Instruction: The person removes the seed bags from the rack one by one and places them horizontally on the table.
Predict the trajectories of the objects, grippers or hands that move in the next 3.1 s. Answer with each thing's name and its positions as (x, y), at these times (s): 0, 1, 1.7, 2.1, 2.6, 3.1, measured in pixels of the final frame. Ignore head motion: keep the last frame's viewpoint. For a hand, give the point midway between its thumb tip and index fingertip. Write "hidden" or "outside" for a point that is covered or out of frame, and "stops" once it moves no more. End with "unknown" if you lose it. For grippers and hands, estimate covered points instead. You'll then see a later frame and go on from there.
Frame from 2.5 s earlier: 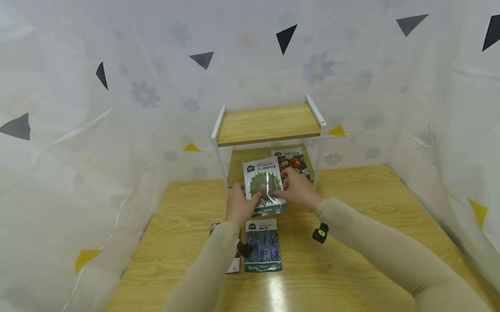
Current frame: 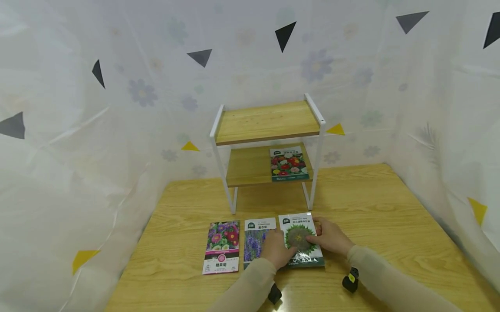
left hand: (293, 242) (296, 250) (297, 252) (295, 243) (285, 205) (278, 169)
right hand: (311, 228) (309, 231) (311, 232) (312, 230) (297, 201) (288, 170)

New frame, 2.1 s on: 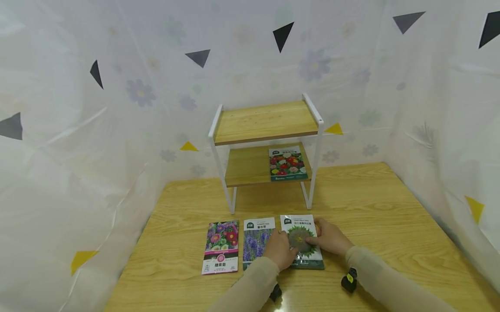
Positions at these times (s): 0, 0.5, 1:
left hand: (294, 242) (284, 205) (276, 169)
right hand: (311, 229) (296, 200) (287, 170)

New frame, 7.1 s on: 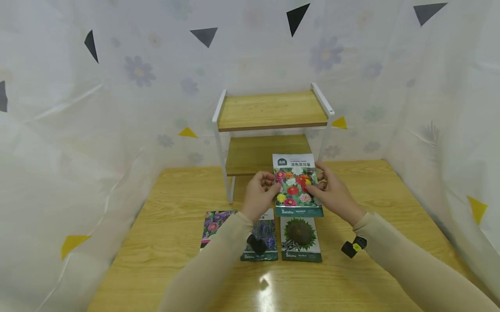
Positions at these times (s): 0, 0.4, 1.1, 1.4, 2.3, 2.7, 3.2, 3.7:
multicolored zinnia seed packet: (297, 185) (311, 199) (329, 206) (337, 209) (348, 225) (348, 231) (345, 234) (344, 235)
left hand: (281, 181) (293, 195) (316, 207) (325, 218) (338, 235) (339, 241) (337, 245) unknown
right hand: (312, 173) (327, 184) (345, 193) (351, 195) (358, 211) (357, 220) (354, 223) (353, 224)

